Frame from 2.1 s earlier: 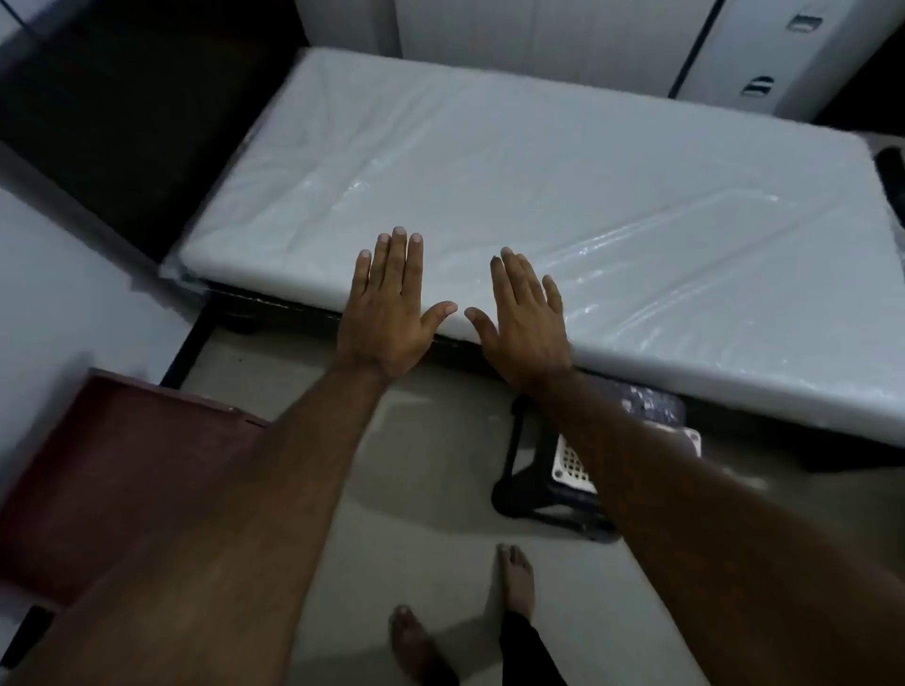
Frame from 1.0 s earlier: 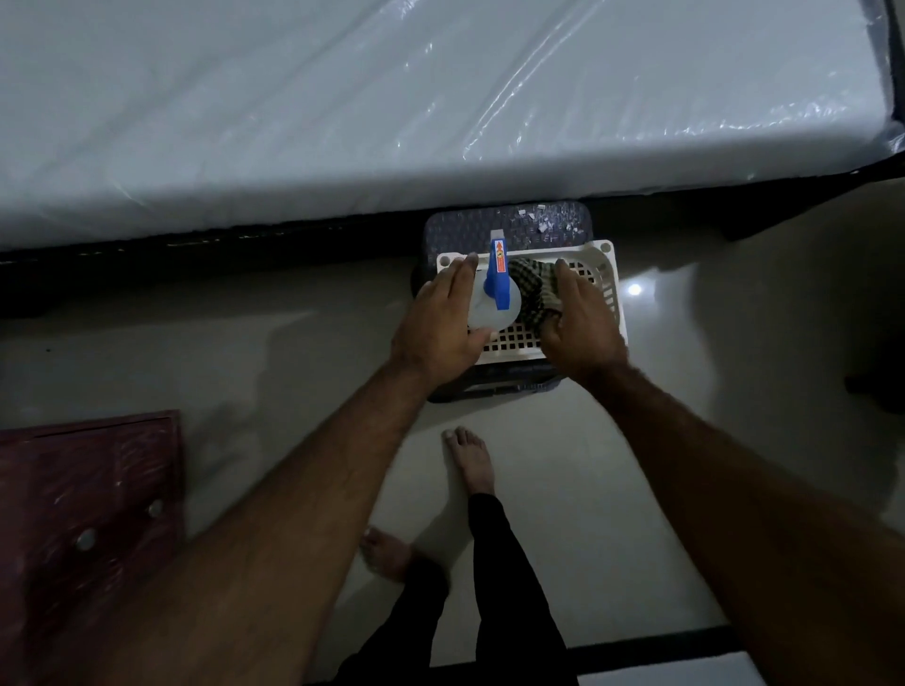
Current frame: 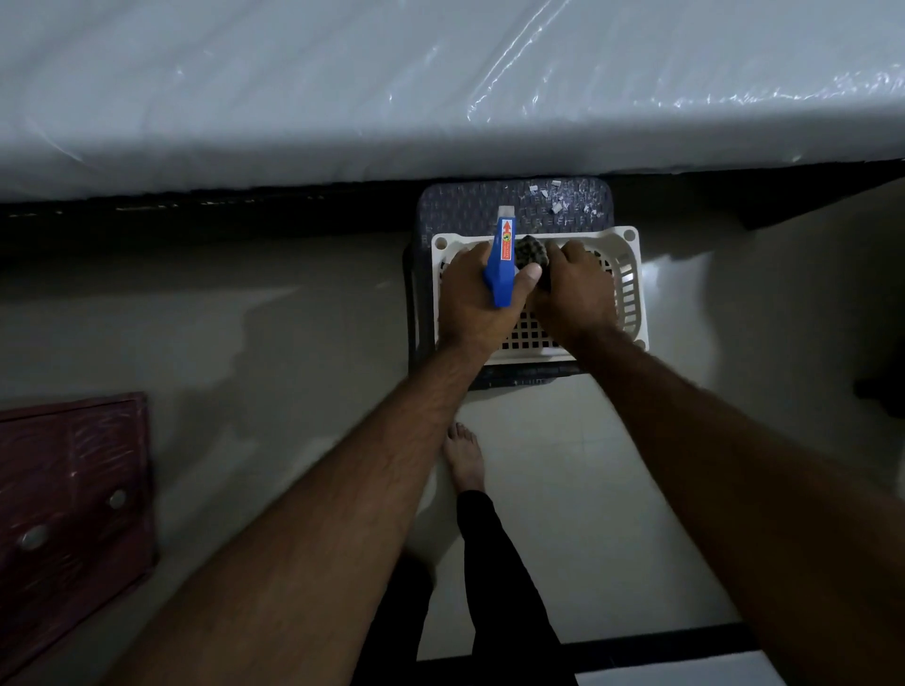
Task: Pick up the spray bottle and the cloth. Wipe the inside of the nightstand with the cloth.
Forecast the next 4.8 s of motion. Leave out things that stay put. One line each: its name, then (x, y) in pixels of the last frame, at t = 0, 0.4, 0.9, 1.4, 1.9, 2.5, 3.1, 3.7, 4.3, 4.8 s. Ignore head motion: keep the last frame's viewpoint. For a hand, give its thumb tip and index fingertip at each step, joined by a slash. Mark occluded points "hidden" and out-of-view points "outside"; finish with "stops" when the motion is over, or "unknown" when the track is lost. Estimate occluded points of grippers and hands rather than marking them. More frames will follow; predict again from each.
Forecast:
spray bottle with blue trigger head: (502, 287) (451, 268) (254, 295) (33, 431) outside outside outside outside outside (3, 685)
checkered cloth: (534, 259) (527, 273) (353, 282) (136, 379) outside outside outside outside outside (3, 621)
left hand: (537, 264)/(506, 282) (483, 241)/(460, 220) (265, 264)/(257, 262) outside outside outside outside outside outside outside
right hand: (535, 278)/(548, 253) (538, 247)/(524, 239) (368, 220)/(352, 238) (151, 340)/(131, 341) outside outside outside outside (5, 609)/outside (14, 600)/(2, 592)

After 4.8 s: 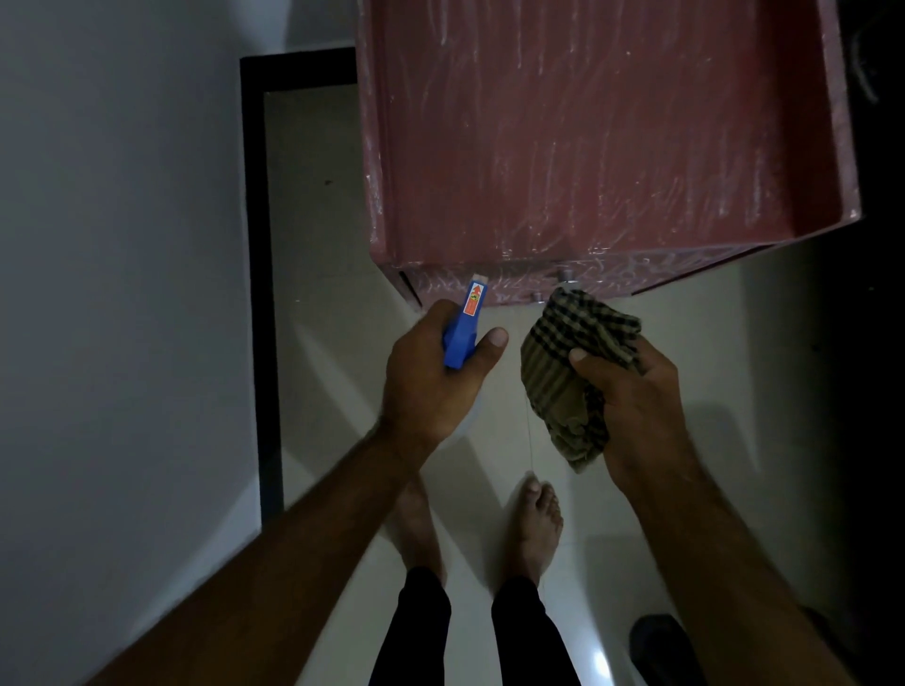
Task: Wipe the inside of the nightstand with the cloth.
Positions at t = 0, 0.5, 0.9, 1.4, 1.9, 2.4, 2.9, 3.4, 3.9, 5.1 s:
spray bottle with blue trigger head: (460, 351) (433, 355) (362, 342) (334, 335) (335, 323) (324, 318) (336, 331) (371, 326) (416, 322) (482, 300)
checkered cloth: (574, 373) (552, 334) (448, 253) (433, 241) (403, 242) (464, 229) (463, 233) (457, 255) (544, 239) (566, 249)
left hand: (504, 332)/(468, 347) (476, 330)/(446, 343) (400, 310)/(382, 327) (373, 302)/(359, 319) (375, 291)/(362, 309) (372, 287)/(357, 296) (389, 331)/(373, 310) (419, 298)/(409, 320) (466, 293)/(452, 321) (536, 276)/(519, 285)
right hand: (578, 359)/(576, 330) (549, 325)/(558, 293) (455, 276)/(457, 210) (445, 280)/(437, 222) (403, 286)/(414, 220) (464, 273)/(483, 186) (483, 281)/(482, 202) (498, 303)/(483, 228) (568, 286)/(568, 212) (601, 294)/(591, 225)

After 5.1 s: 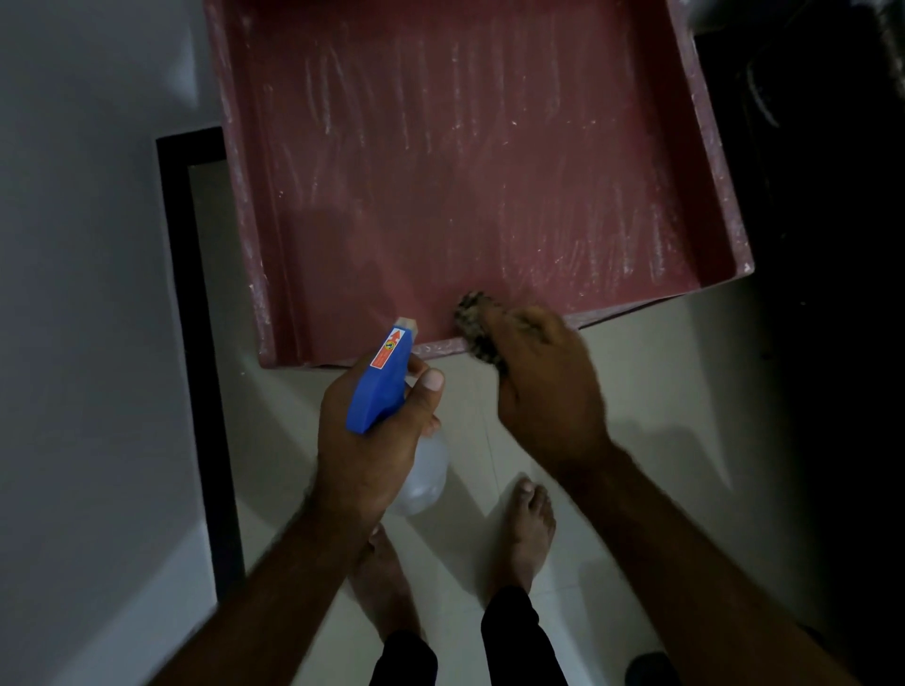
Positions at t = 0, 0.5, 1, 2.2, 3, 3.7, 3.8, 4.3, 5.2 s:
spray bottle with blue trigger head: (379, 405) (398, 404) (428, 395) (478, 378) (513, 357) (502, 349) (500, 349) (486, 326) (514, 313)
checkered cloth: (475, 325) (518, 309) (572, 295) (604, 291) (662, 254) (654, 270) (640, 255) (624, 249) (659, 231)
left hand: (432, 374)/(420, 380) (452, 372)/(438, 377) (482, 364)/(468, 368) (537, 349)/(517, 352) (575, 325)/(553, 328) (562, 318)/(543, 327) (561, 316)/(542, 326) (553, 293)/(529, 311) (586, 277)/(559, 299)
right hand: (518, 366)/(494, 300) (531, 364)/(519, 298) (591, 334)/(588, 271) (624, 328)/(624, 273) (643, 311)/(687, 238) (657, 329)/(653, 258) (652, 309)/(651, 244) (630, 311)/(636, 244) (657, 279)/(677, 215)

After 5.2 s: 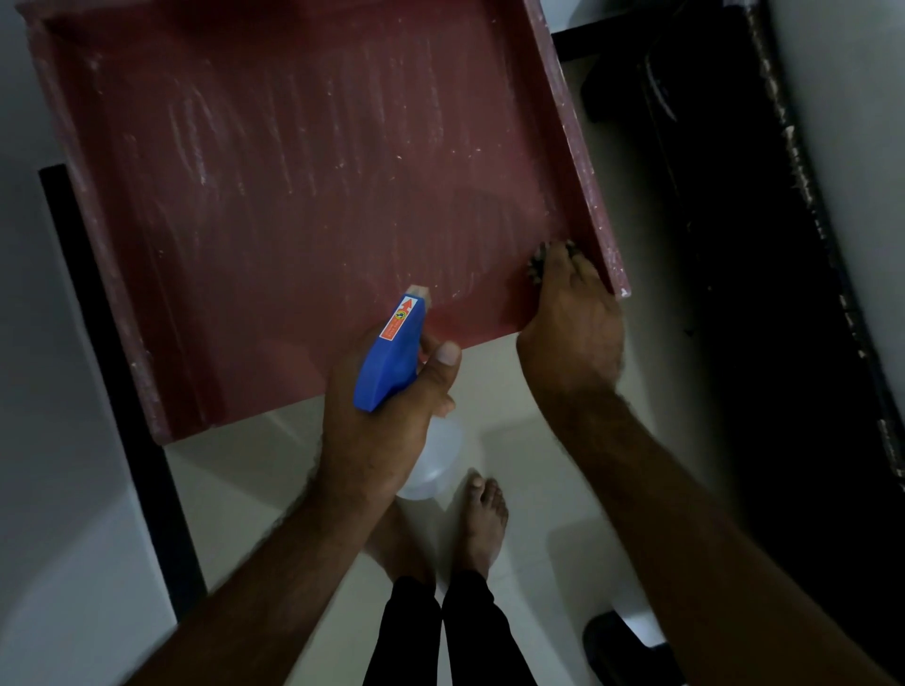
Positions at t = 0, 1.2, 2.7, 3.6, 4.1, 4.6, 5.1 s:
spray bottle with blue trigger head: (389, 379) (397, 373) (410, 362) (371, 282) (381, 269) (391, 249) (404, 229)
checkered cloth: (546, 259) (526, 216) (537, 267) (466, 284) (498, 242) (511, 214) (520, 207)
left hand: (450, 342)/(437, 355) (458, 338)/(447, 350) (460, 335)/(434, 360) (433, 268)/(396, 301) (447, 252)/(409, 286) (456, 228)/(419, 256) (469, 210)/(433, 238)
right hand: (548, 305)/(561, 242) (519, 274)/(541, 194) (548, 326)/(559, 245) (498, 346)/(470, 274) (485, 300)/(484, 240) (511, 289)/(521, 197) (522, 277)/(538, 190)

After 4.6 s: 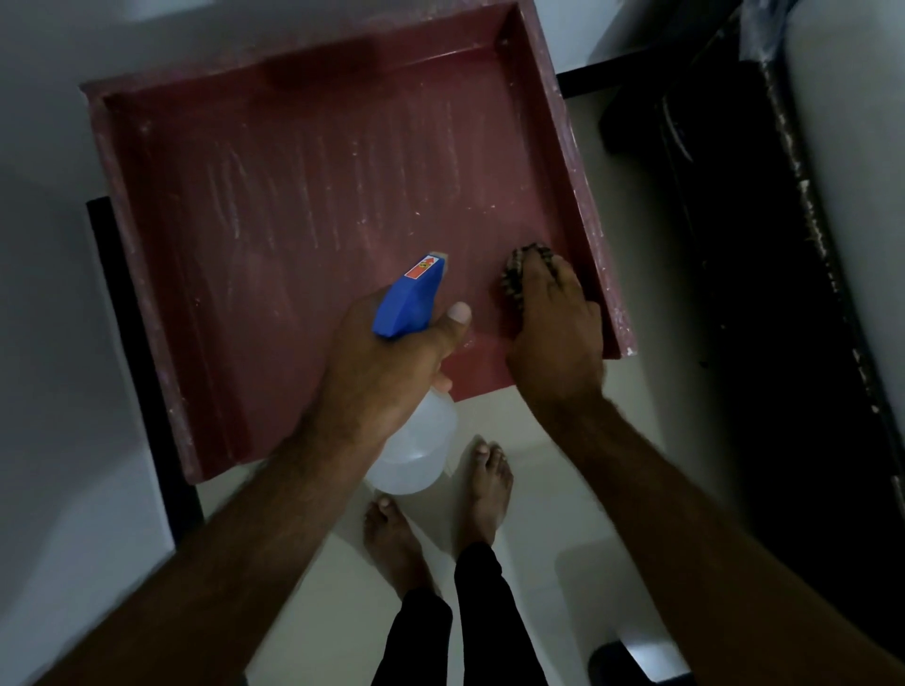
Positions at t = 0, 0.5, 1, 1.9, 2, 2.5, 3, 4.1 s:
spray bottle with blue trigger head: (406, 321) (419, 299) (435, 281) (402, 274) (403, 273) (404, 267) (405, 253) (396, 230)
checkered cloth: (522, 270) (531, 265) (539, 279) (517, 237) (515, 230) (523, 217) (488, 219) (515, 204)
left hand: (467, 305)/(432, 324) (479, 286)/(445, 305) (486, 262)/(448, 295) (458, 245)/(427, 278) (459, 245)/(429, 278) (453, 245)/(418, 276) (458, 231)/(423, 259) (454, 201)/(420, 234)
right hand: (520, 340)/(532, 255) (531, 330)/(548, 249) (540, 337)/(559, 267) (516, 293)/(531, 226) (511, 291)/(523, 223) (519, 276)/(534, 202) (510, 280)/(506, 197) (510, 261)/(509, 189)

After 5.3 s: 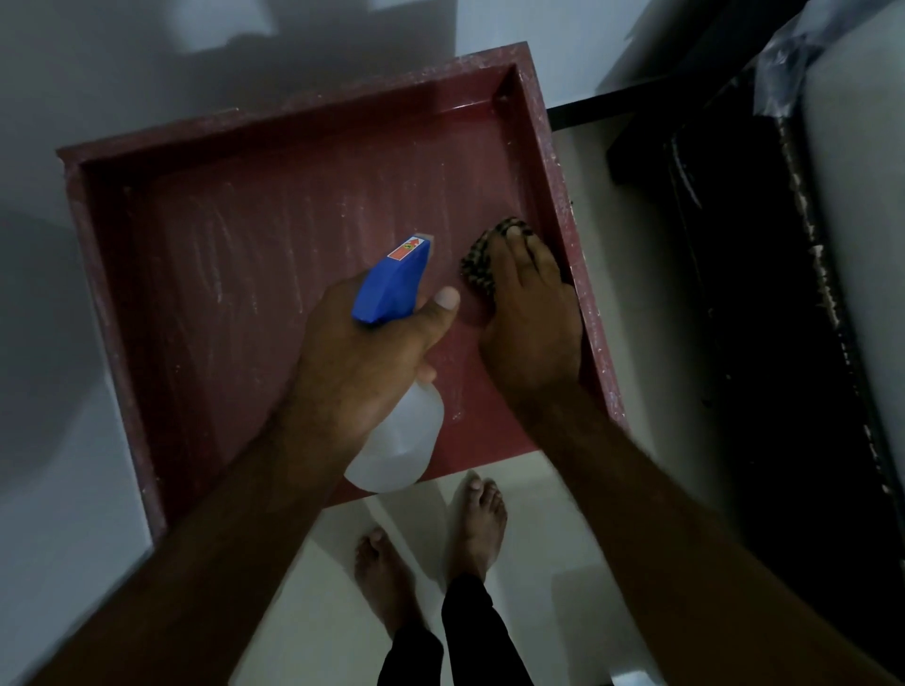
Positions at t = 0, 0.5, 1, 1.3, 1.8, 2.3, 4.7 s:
spray bottle with blue trigger head: hidden hidden (349, 264) (355, 255) (352, 241) (355, 238) (323, 233)
checkered cloth: hidden hidden (498, 241) (467, 214) (479, 206) (482, 196) (433, 177)

